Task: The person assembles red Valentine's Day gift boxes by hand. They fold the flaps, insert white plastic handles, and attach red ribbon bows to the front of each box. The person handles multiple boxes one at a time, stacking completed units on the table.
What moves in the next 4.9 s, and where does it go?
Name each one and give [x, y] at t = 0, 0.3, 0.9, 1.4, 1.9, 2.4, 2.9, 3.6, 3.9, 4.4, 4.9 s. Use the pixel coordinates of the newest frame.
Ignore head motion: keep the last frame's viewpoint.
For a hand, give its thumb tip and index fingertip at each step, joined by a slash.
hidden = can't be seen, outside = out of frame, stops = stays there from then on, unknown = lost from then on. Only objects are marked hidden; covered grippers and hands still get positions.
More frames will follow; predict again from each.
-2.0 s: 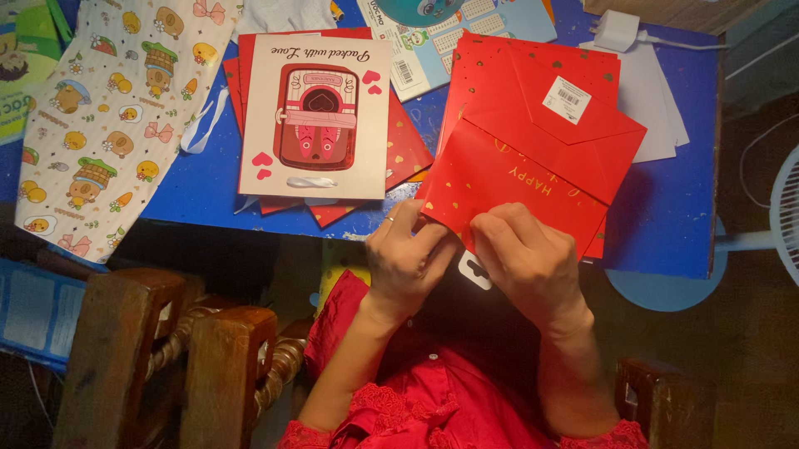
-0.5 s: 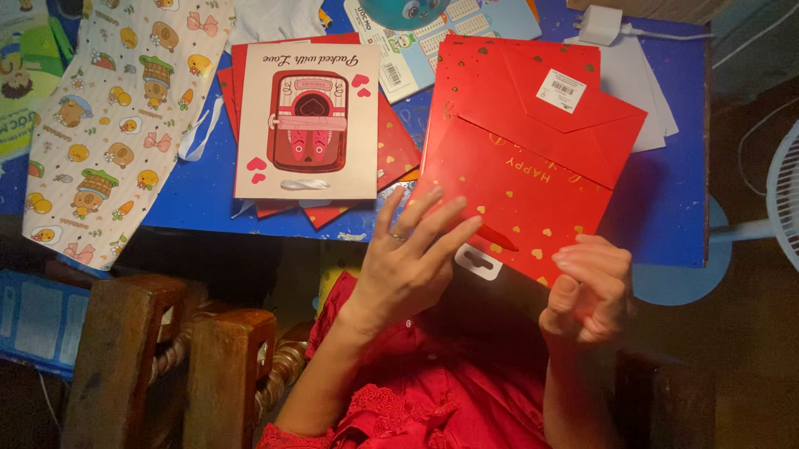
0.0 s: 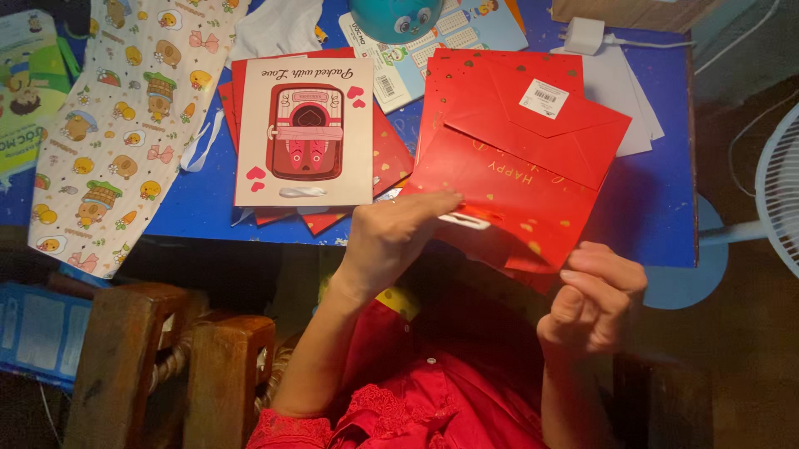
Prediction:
red Valentine's gift bag with red ribbon: [518, 175] [382, 107] [321, 169] [307, 170] [315, 162] [320, 159] [320, 159] [318, 163] [322, 170] [282, 114] [317, 108]
left hand: [441, 220]/[452, 198] [316, 204]/[321, 182] [301, 257]/[320, 252] [254, 265]/[231, 250] [271, 237]/[270, 220] [294, 235]/[290, 235] [321, 244]/[314, 242] [263, 253]/[263, 244] [285, 243]/[291, 247] [263, 216]/[267, 206] [414, 243]/[411, 229]
right hand: [567, 289]/[575, 274] [509, 294]/[519, 276] [320, 292]/[304, 275] [296, 267]/[283, 229] [306, 246]/[301, 216] [311, 244]/[309, 216] [315, 241]/[322, 233] [313, 267]/[300, 242] [320, 274]/[303, 249] [343, 293]/[329, 278] [497, 287]/[501, 272]

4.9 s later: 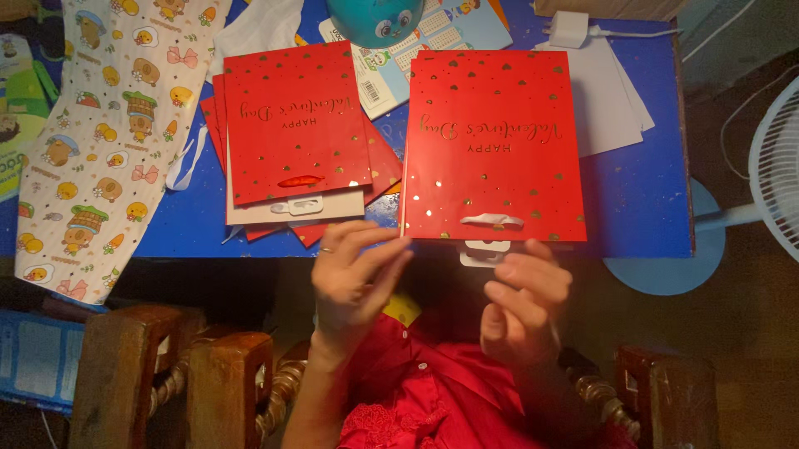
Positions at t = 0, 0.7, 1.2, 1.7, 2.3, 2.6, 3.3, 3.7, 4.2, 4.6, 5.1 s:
red Valentine's gift bag with white ribbon: [494, 145] [492, 138] [488, 133] [512, 141] [502, 141] [498, 144] [498, 147] [497, 146] [499, 145] [496, 143] [488, 152]
left hand: [404, 256]/[400, 243] [459, 225]/[451, 208] [455, 214]/[447, 203] [486, 229]/[486, 219] [484, 235]/[488, 224] [496, 237]/[490, 228] [497, 221]/[490, 225] [506, 224]/[492, 223] [496, 226]/[493, 221] [492, 241]/[495, 229] [505, 240]/[499, 215]
right hand: [490, 300]/[493, 285] [527, 245]/[536, 234] [520, 223]/[523, 219] [503, 241]/[525, 232] [506, 250]/[511, 237] [496, 259]/[504, 251] [532, 237]/[532, 243] [531, 236]/[533, 245] [501, 248]/[514, 229] [488, 252]/[501, 234] [528, 258]/[520, 245]

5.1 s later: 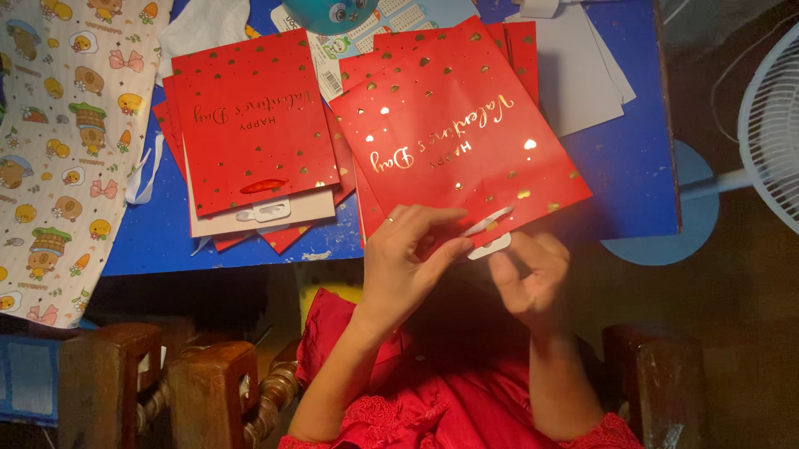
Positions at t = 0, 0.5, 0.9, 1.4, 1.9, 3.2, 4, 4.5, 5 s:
red Valentine's gift bag with white ribbon: [458, 140] [455, 141] [455, 138] [455, 141] [445, 143] [338, 174] [340, 175] [343, 170] [351, 176]
left hand: [468, 242]/[460, 216] [487, 229]/[480, 214] [492, 215]/[488, 210] [482, 239]/[482, 206] [444, 243]/[455, 226] [323, 262]/[284, 246] [294, 234]/[280, 237] [295, 233]/[285, 237] [310, 246]/[293, 245]
right hand: [499, 254]/[490, 241] [521, 223]/[534, 218] [521, 212]/[534, 213] [538, 207]/[548, 209] [488, 244]/[513, 212] [345, 301]/[338, 269] [356, 289]/[350, 276] [341, 286]/[342, 262] [320, 234]/[328, 227]

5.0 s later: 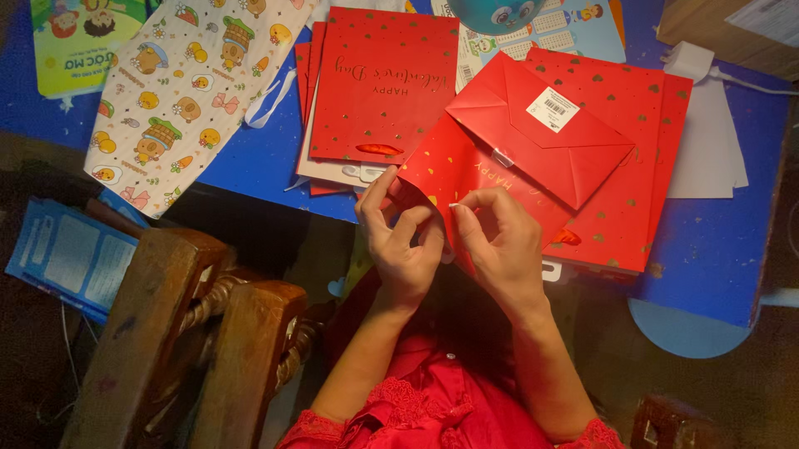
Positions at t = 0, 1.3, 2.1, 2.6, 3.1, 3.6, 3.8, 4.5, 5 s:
red Valentine's gift bag with white ribbon: [509, 165] [514, 167] [522, 165] [521, 167] [517, 167] [510, 169] [509, 170] [401, 108] [350, 76]
left hand: [435, 216]/[427, 209] [439, 217]/[435, 206] [442, 212]/[436, 207] [435, 217]/[435, 208] [425, 207]/[422, 198] [418, 210]/[386, 187] [403, 220]/[387, 191] [356, 182]/[356, 170] [485, 242]/[482, 208]
right hand: [460, 207]/[466, 204] [465, 215]/[468, 204] [465, 213]/[470, 207] [466, 209]/[465, 209] [465, 210]/[466, 209] [473, 209]/[473, 204] [471, 215]/[473, 206] [550, 225]/[553, 218] [649, 246]/[647, 239]

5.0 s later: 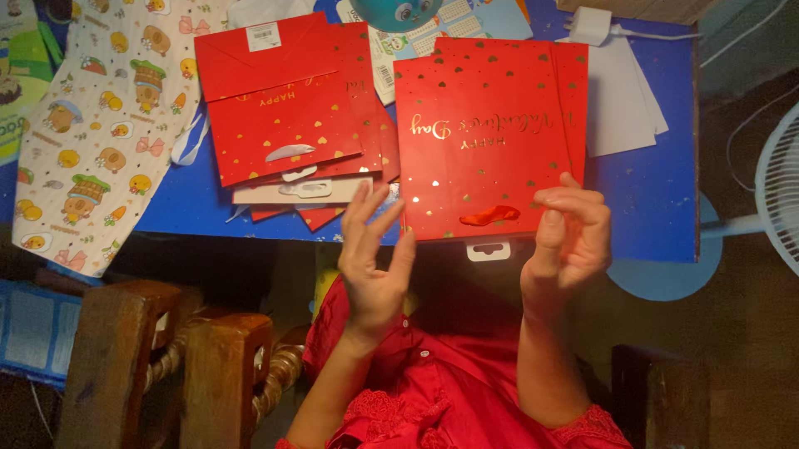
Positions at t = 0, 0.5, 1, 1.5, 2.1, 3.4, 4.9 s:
red Valentine's gift bag with red ribbon: [483, 143] [502, 136] [500, 116] [488, 117] [487, 121] [296, 174] [299, 161]
left hand: [410, 235]/[398, 202] [471, 238]/[464, 201] [474, 212]/[464, 203] [475, 219]/[470, 215] [485, 242]/[476, 205] [323, 252]/[314, 241] [282, 218]/[276, 216]
right hand: [554, 208]/[553, 202] [548, 224]/[547, 218] [531, 221]/[534, 214] [530, 207]/[542, 206] [560, 208]/[565, 205] [339, 281]/[323, 251] [305, 230]/[297, 212]

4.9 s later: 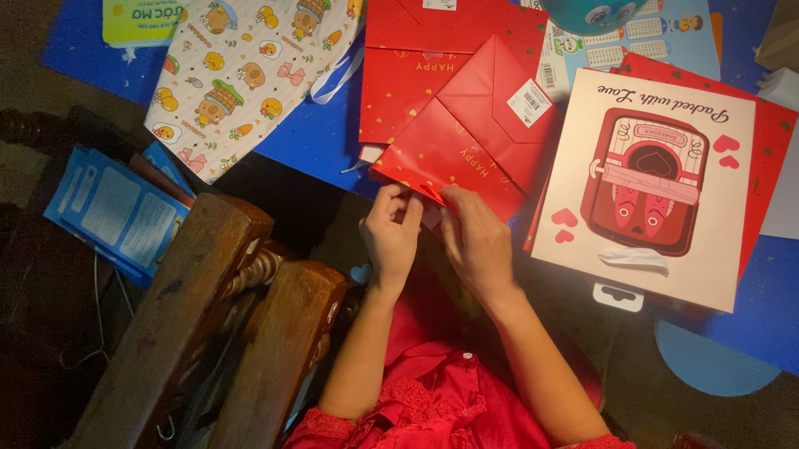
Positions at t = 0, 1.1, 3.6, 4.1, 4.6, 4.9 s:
red Valentine's gift bag with red ribbon: [468, 140] [472, 143] [567, 106] stops
left hand: [420, 190]/[413, 186] [408, 207]/[406, 202] unknown
right hand: [443, 211]/[447, 190] [445, 228]/[452, 198] [663, 283]/[674, 267] [681, 280]/[693, 261] [711, 291]/[725, 272] [762, 291]/[769, 273]

